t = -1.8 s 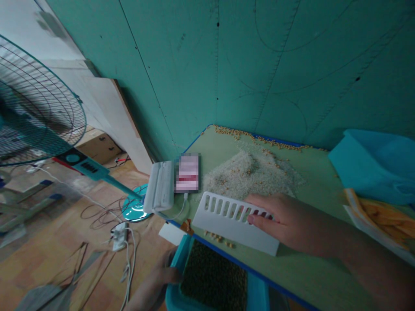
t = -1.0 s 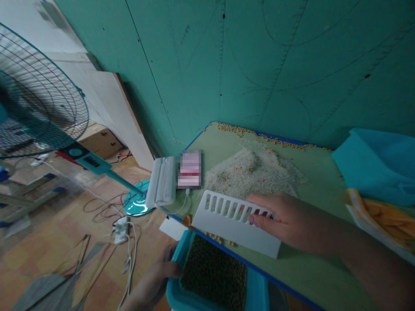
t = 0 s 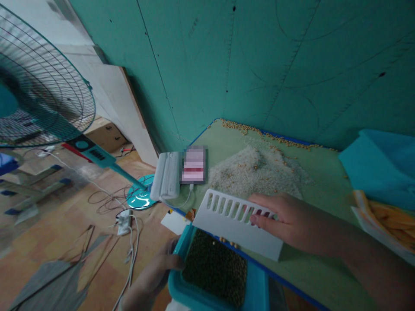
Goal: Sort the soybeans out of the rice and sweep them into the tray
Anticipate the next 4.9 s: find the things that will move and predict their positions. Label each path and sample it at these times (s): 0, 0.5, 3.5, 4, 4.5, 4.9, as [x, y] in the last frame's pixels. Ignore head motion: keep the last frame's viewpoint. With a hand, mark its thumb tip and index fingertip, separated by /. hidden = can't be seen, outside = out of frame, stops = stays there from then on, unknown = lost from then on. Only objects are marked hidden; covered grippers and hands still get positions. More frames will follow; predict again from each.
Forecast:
white slotted plastic scraper: [239, 224] [238, 224] hidden hidden [237, 207] [234, 208]
blue plastic tray of beans: [217, 270] [218, 271] [207, 266] stops

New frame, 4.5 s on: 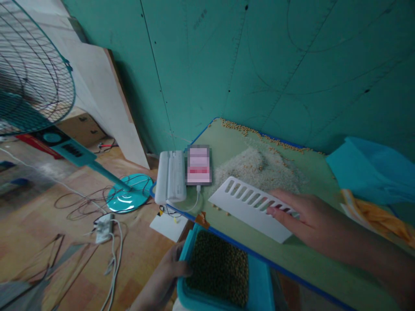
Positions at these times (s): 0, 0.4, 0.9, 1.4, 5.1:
white slotted plastic scraper: [253, 208] [251, 210] [250, 222] hidden hidden
blue plastic tray of beans: [222, 271] [222, 270] [214, 267] [221, 268] [244, 279]
left hand: [194, 276]/[208, 241] [193, 275]/[208, 239] [182, 270]/[197, 237] [189, 266]/[200, 242] [211, 271]/[221, 248]
right hand: [270, 209]/[264, 211] [269, 212]/[260, 212] [274, 225]/[264, 230] unknown

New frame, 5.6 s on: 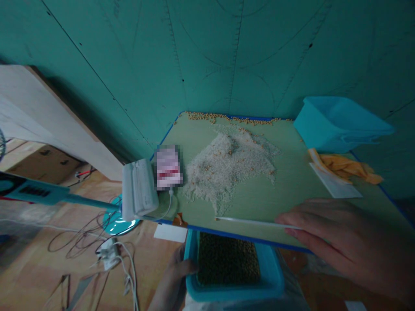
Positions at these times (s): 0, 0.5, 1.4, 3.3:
white slotted plastic scraper: hidden hidden [238, 234] [246, 118]
blue plastic tray of beans: [232, 263] [217, 261] [218, 260] hidden
left hand: [199, 268]/[206, 240] [185, 266]/[193, 245] [185, 265]/[192, 244] unknown

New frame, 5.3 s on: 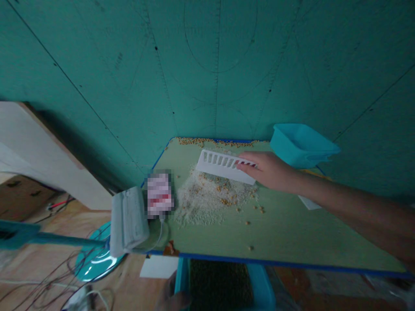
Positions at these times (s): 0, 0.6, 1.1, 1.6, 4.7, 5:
white slotted plastic scraper: [227, 166] [285, 201] [286, 222] [297, 271] [257, 196] [255, 197]
blue plastic tray of beans: [224, 285] [252, 289] [260, 294] hidden hidden [238, 287]
left hand: [189, 297]/[194, 268] [220, 288]/[221, 264] [228, 289]/[231, 263] unknown
right hand: [238, 166]/[235, 168] [314, 208]/[300, 208] [321, 229]/[304, 228] [351, 278]/[322, 282] [274, 196]/[267, 196] [272, 198]/[265, 199]

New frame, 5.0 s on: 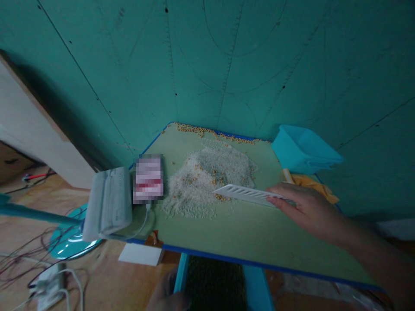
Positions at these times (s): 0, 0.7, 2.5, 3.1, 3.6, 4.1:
white slotted plastic scraper: [253, 195] [250, 195] [250, 209] [252, 217] [254, 223] [253, 228]
left hand: [191, 304]/[203, 274] [189, 310]/[199, 265] [186, 304]/[196, 269] [187, 301]/[199, 259] [188, 304]/[199, 265] [191, 304]/[200, 265]
right hand: [272, 198]/[262, 198] [271, 198]/[261, 199] [275, 213]/[265, 217] [279, 221]/[268, 224] [282, 228]/[273, 231] [283, 234]/[272, 236]

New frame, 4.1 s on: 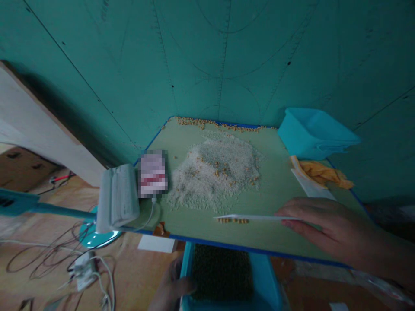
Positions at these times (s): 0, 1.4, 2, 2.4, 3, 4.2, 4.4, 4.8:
white slotted plastic scraper: [257, 218] [259, 234] [263, 269] [257, 270] [238, 211] [240, 187] [242, 194] [268, 200]
right hand: [288, 223]/[276, 225] [299, 238]/[282, 237] [309, 276]/[286, 281] [303, 284]/[278, 282] [263, 224]/[243, 218] [257, 191]/[246, 189] [266, 197]/[252, 194] [292, 206]/[277, 202]

